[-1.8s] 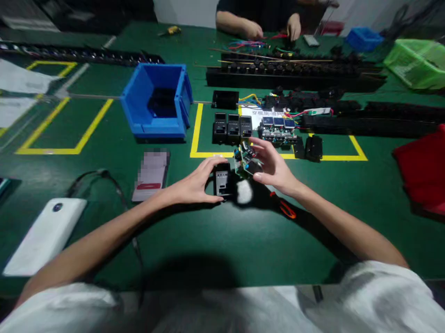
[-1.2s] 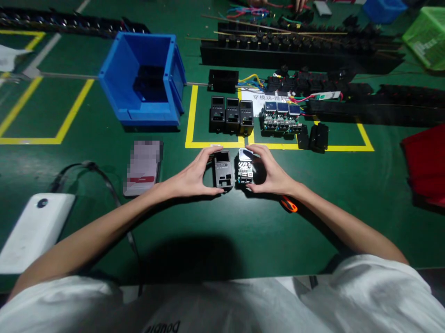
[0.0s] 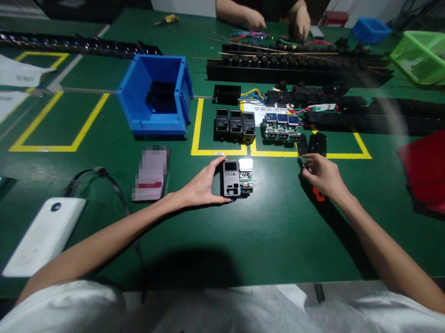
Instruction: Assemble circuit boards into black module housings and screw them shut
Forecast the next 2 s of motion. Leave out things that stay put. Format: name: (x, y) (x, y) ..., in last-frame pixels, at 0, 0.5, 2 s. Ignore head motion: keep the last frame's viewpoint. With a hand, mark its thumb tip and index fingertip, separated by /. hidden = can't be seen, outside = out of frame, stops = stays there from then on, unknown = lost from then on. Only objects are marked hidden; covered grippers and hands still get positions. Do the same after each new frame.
left hand: (228, 202)/(227, 156) (227, 200)/(227, 154) (169, 173)/(149, 139)
right hand: (304, 170)/(301, 157) (254, 204)/(257, 163) (250, 195)/(257, 159)

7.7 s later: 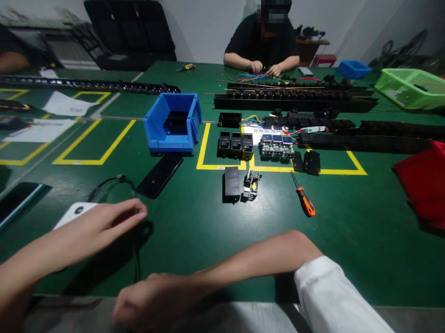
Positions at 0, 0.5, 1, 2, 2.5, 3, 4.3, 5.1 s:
black module housing: (232, 182) (232, 182) (234, 189) (235, 183) (229, 182) (228, 179) (220, 174) (227, 177)
green circuit board with display: (251, 184) (251, 184) (251, 184) (251, 180) (254, 177) (253, 176) (251, 172) (246, 172)

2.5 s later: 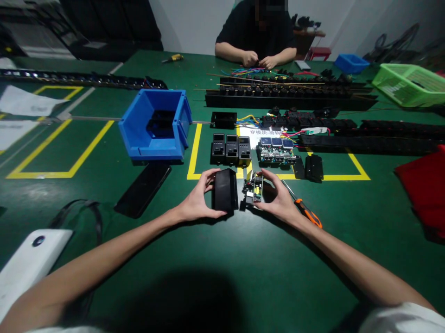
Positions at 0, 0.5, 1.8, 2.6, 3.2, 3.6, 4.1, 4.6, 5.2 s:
black module housing: (225, 191) (224, 187) (214, 181) (223, 185) (230, 185) (233, 189) stops
green circuit board with display: (253, 190) (253, 190) (251, 185) (245, 186) (246, 185) (247, 187) stops
left hand: (226, 213)/(221, 171) (223, 209)/(214, 168) (208, 173)/(220, 172) (222, 186)/(223, 172) (231, 185)/(233, 174) (231, 188)/(232, 178) (233, 190)/(233, 178) (234, 191)/(235, 179) (233, 188)/(236, 177)
right hand: (253, 203)/(261, 170) (254, 206)/(263, 171) (251, 201)/(260, 166) (245, 202)/(255, 170) (245, 202)/(251, 169) (244, 205)/(248, 171) stops

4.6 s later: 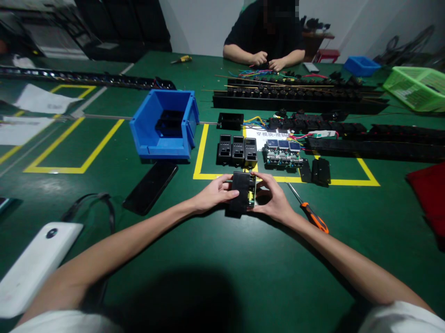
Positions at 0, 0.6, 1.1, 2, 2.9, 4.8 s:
green circuit board with display: (252, 191) (249, 189) (248, 190) (242, 202) (245, 186) hidden
left hand: (240, 193)/(241, 180) (240, 189)/(242, 179) (240, 190)/(241, 178) (238, 189)/(247, 192) (237, 189)/(238, 176) (168, 185)/(154, 167)
right hand: (247, 210)/(253, 174) (249, 208)/(252, 172) (248, 210)/(251, 173) (255, 196)/(257, 180) (259, 185)/(256, 176) (251, 198)/(251, 177)

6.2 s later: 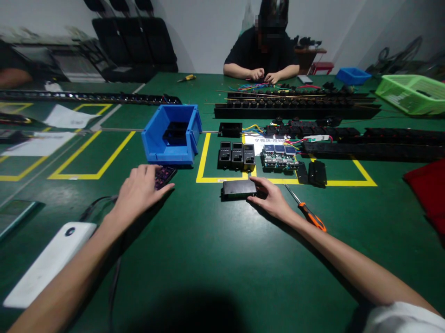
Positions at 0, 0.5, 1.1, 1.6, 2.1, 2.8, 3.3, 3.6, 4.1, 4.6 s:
left hand: (173, 183)/(160, 169) (233, 197)/(235, 179) (231, 194)/(232, 180) (234, 194)/(234, 180) (233, 195)/(234, 180) (223, 209)/(227, 199) (222, 206)/(226, 202) (223, 206)/(226, 198) (223, 207)/(222, 198) (226, 203)/(221, 194)
right hand: (250, 198)/(249, 178) (251, 197)/(249, 176) (250, 196)/(252, 173) (251, 193)/(250, 175) (252, 192)/(251, 174) (256, 202)/(256, 187) stops

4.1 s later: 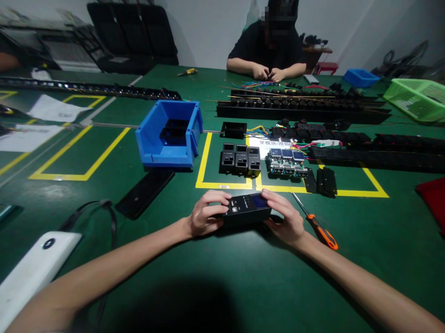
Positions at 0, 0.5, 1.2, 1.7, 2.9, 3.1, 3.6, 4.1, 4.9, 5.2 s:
black module housing: (247, 209) (246, 208) (245, 199) (244, 198) (242, 209) (240, 211) (240, 212) (244, 206) stops
green circuit board with display: hidden hidden hidden (245, 201) (241, 208) (240, 210) (239, 211) (243, 203) stops
left hand: (227, 221)/(226, 213) (229, 216)/(226, 208) (234, 208)/(225, 189) (239, 208)/(239, 190) (236, 193)/(245, 192) (237, 193)/(244, 194) (237, 194)/(240, 195) (234, 192)/(240, 188) (241, 204)/(242, 196) (240, 205)/(243, 197)
right hand: (263, 217)/(269, 204) (263, 217)/(268, 201) (261, 213)/(267, 188) (261, 203)/(260, 187) (250, 234)/(247, 196) (250, 238)/(244, 202) (250, 238)/(244, 203) (255, 224)/(245, 205) (254, 218)/(250, 204) (255, 217)/(250, 204)

